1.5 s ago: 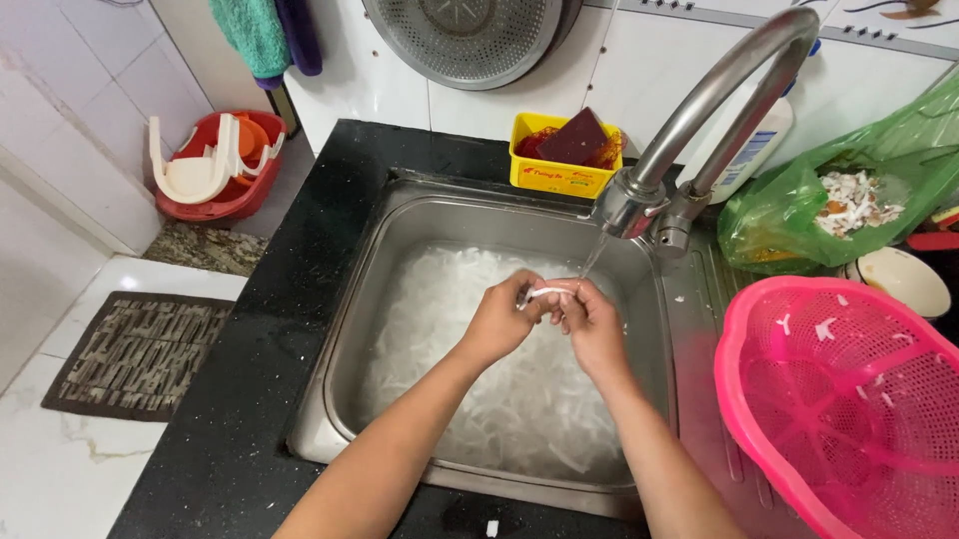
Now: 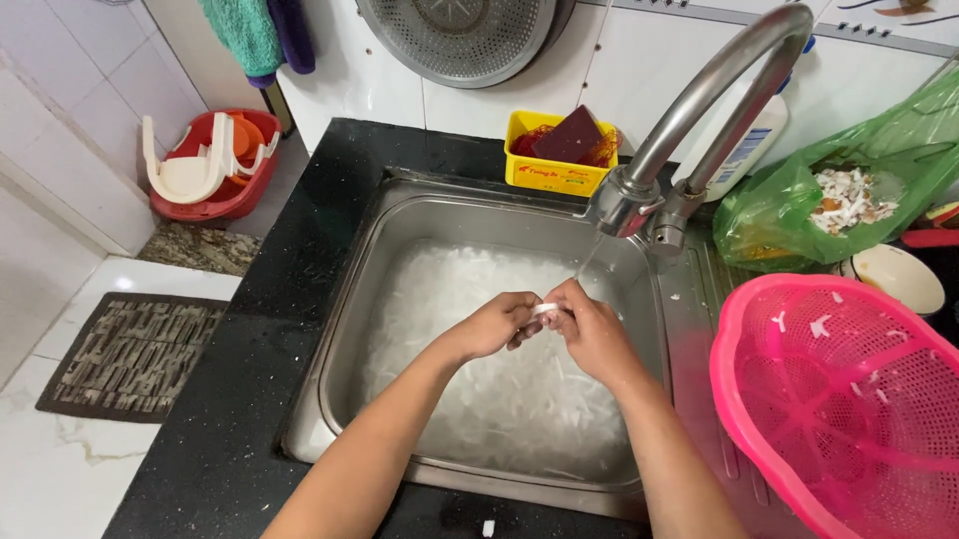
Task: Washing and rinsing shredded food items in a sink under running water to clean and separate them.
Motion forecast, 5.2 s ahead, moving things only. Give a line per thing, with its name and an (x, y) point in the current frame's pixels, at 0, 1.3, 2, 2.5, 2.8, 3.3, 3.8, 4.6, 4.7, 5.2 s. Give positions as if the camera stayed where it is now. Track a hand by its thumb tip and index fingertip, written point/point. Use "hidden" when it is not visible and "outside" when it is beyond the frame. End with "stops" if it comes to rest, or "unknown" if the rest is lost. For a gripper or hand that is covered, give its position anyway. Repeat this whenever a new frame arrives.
white coconut strip: (544, 308) (537, 315) (547, 302) (562, 294) (562, 292) (559, 297) (565, 299) (544, 300) (542, 300) (550, 303)
left hand: (528, 314)/(539, 328) (533, 313)/(550, 325) (539, 309)/(547, 295) (553, 299)/(561, 295) (549, 296)/(556, 295) (548, 299)/(552, 300) (551, 299)/(561, 296) (548, 303)/(551, 304) (544, 303)/(552, 305) (536, 310)/(553, 305)
right hand: (554, 312)/(551, 306) (554, 310)/(549, 306) (550, 311)/(554, 303) (573, 295)/(569, 294) (565, 299)/(567, 295) (567, 304)/(564, 297) (575, 301)/(569, 299) (562, 300)/(552, 293) stops

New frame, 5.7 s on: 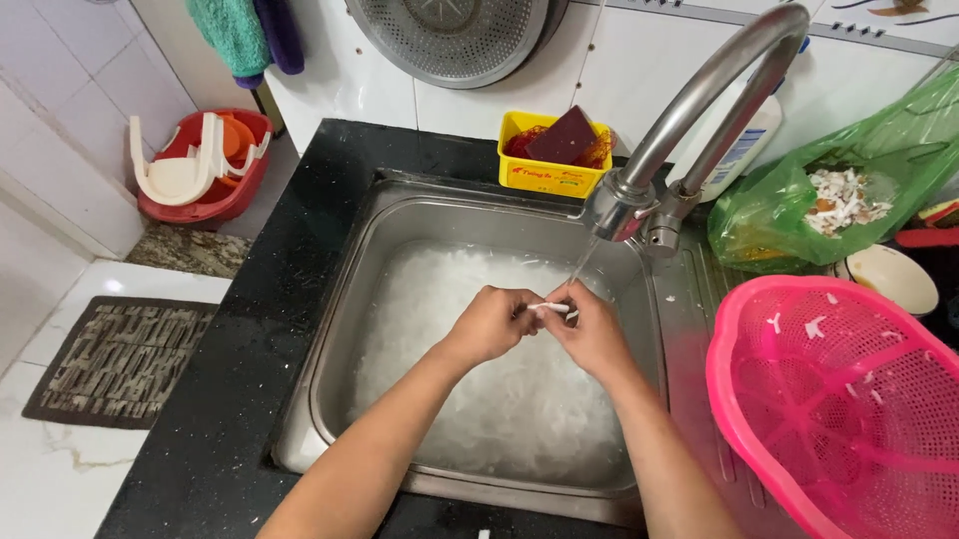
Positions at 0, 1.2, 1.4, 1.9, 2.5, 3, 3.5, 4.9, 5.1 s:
left hand: (535, 315)/(545, 316) (528, 297)/(533, 299) (537, 304)/(543, 304) (536, 305)/(542, 311) (548, 303)/(555, 311) (548, 298)/(555, 319) (512, 324)/(516, 308) (500, 369)/(493, 363) (496, 328)/(492, 328)
right hand: (542, 312)/(546, 299) (567, 301)/(557, 291) (557, 301)/(554, 296) (568, 303)/(547, 293) (564, 290)/(563, 302) (562, 293)/(563, 302) (557, 319)/(561, 308) (524, 367)/(519, 355) (538, 335)/(539, 328)

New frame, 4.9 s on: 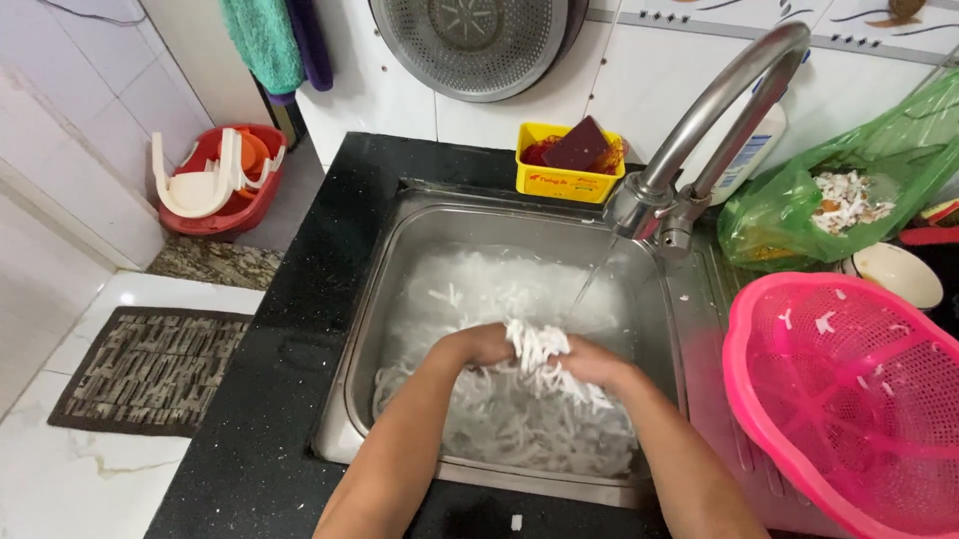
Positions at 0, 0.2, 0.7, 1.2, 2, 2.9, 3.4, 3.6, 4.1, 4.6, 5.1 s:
left hand: (519, 366)/(512, 362) (513, 328)/(509, 329) (498, 345)/(500, 302) (513, 410)/(519, 379) (519, 335)/(514, 351) (543, 332)/(553, 340) (544, 341)/(558, 354) (548, 344)/(566, 355) (549, 322)/(550, 315) (566, 316)/(561, 327) (554, 316)/(565, 323)
right hand: (543, 364)/(537, 354) (555, 333)/(555, 328) (554, 357)/(559, 302) (546, 426)/(527, 389) (595, 418)/(583, 398) (564, 326)/(561, 321) (558, 319)/(559, 308) (557, 316)/(560, 316) (574, 307)/(567, 308) (571, 319)/(566, 311) (572, 320)/(571, 310)

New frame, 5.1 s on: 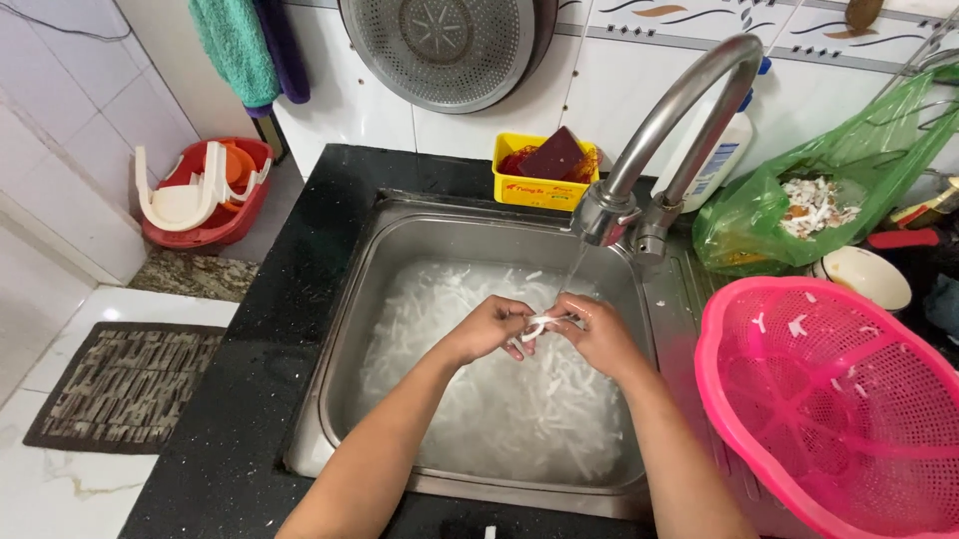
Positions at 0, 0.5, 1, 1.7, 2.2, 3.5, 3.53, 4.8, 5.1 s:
long curved white coconut strip: (538, 323) (544, 309) (543, 306) (538, 306) (539, 305) (547, 302) (546, 301) (538, 302) (537, 299)
left hand: (532, 324)/(543, 331) (538, 317)/(538, 331) (541, 300)/(541, 325) (530, 295)/(532, 314) (533, 296)/(538, 321) (535, 294)/(532, 322) (535, 294)/(533, 321) (517, 307)/(516, 312) (525, 311)/(528, 313)
right hand: (550, 327)/(550, 317) (547, 313)/(544, 307) (551, 305)/(544, 301) (546, 308)/(541, 309) (543, 299)/(538, 314) (543, 304)/(539, 292) (544, 302)/(539, 294) (565, 310)/(545, 299) (552, 300)/(546, 309)

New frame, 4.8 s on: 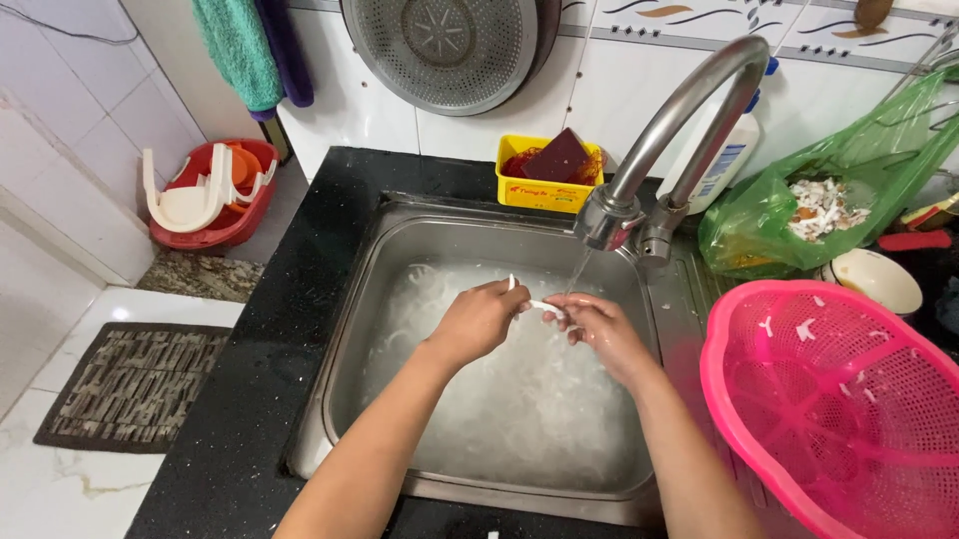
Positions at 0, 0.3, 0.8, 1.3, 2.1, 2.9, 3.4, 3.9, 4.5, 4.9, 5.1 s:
long curved white coconut strip: (539, 304) (539, 301) (540, 299) (556, 290) (539, 304) (552, 328) hidden hidden hidden hidden hidden
small bunch of white coconut strips: hidden hidden hidden hidden hidden hidden hidden (532, 362) (525, 327) (520, 323) (520, 319)
left hand: (519, 309)/(517, 314) (527, 313)/(530, 315) (526, 308)/(531, 310) (536, 294)/(540, 306) (539, 289)/(538, 299) (545, 334)/(532, 343) (495, 427)/(515, 389) (514, 373)/(505, 378) (533, 336)/(539, 347) (528, 330)/(528, 344) (536, 322)/(525, 346)
right hand: (567, 312)/(547, 301) (554, 301)/(548, 310) (567, 308)/(552, 302) (564, 287)/(557, 286) (554, 291)/(547, 301) (562, 315)/(557, 328) (537, 439)/(528, 374) (547, 371)/(541, 363) (535, 336)/(534, 326) (550, 314)/(541, 320) (549, 314)/(543, 313)

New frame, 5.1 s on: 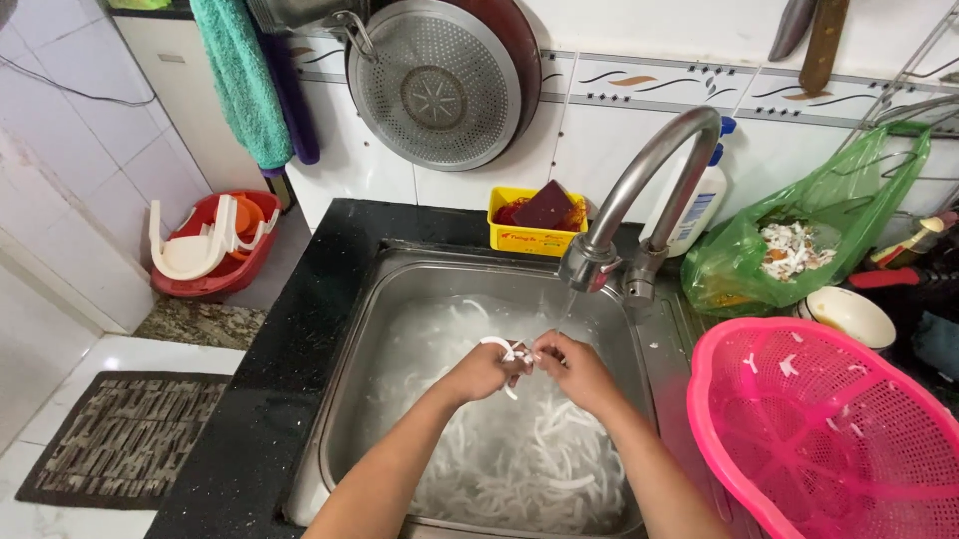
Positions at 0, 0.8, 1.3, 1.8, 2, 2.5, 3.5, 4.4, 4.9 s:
small bunch of white coconut strips: (512, 359) (513, 352) (520, 358) (519, 355) (509, 366) (508, 362) (499, 355) (521, 373) (525, 390)
left hand: (528, 362)/(518, 385) (531, 356)/(521, 383) (528, 367)/(529, 375) (531, 366)/(542, 372) (521, 368)/(537, 346) (515, 372)/(524, 320) (513, 371)/(529, 339) (520, 377)/(540, 359) (526, 399)/(539, 359)
right hand: (540, 354)/(535, 353) (532, 352)/(532, 345) (569, 339)/(564, 333) (552, 342)/(552, 341) (562, 345)/(558, 336) (531, 367)/(529, 361) (553, 343)/(551, 344) (530, 366)/(528, 358) (532, 379)/(532, 374)

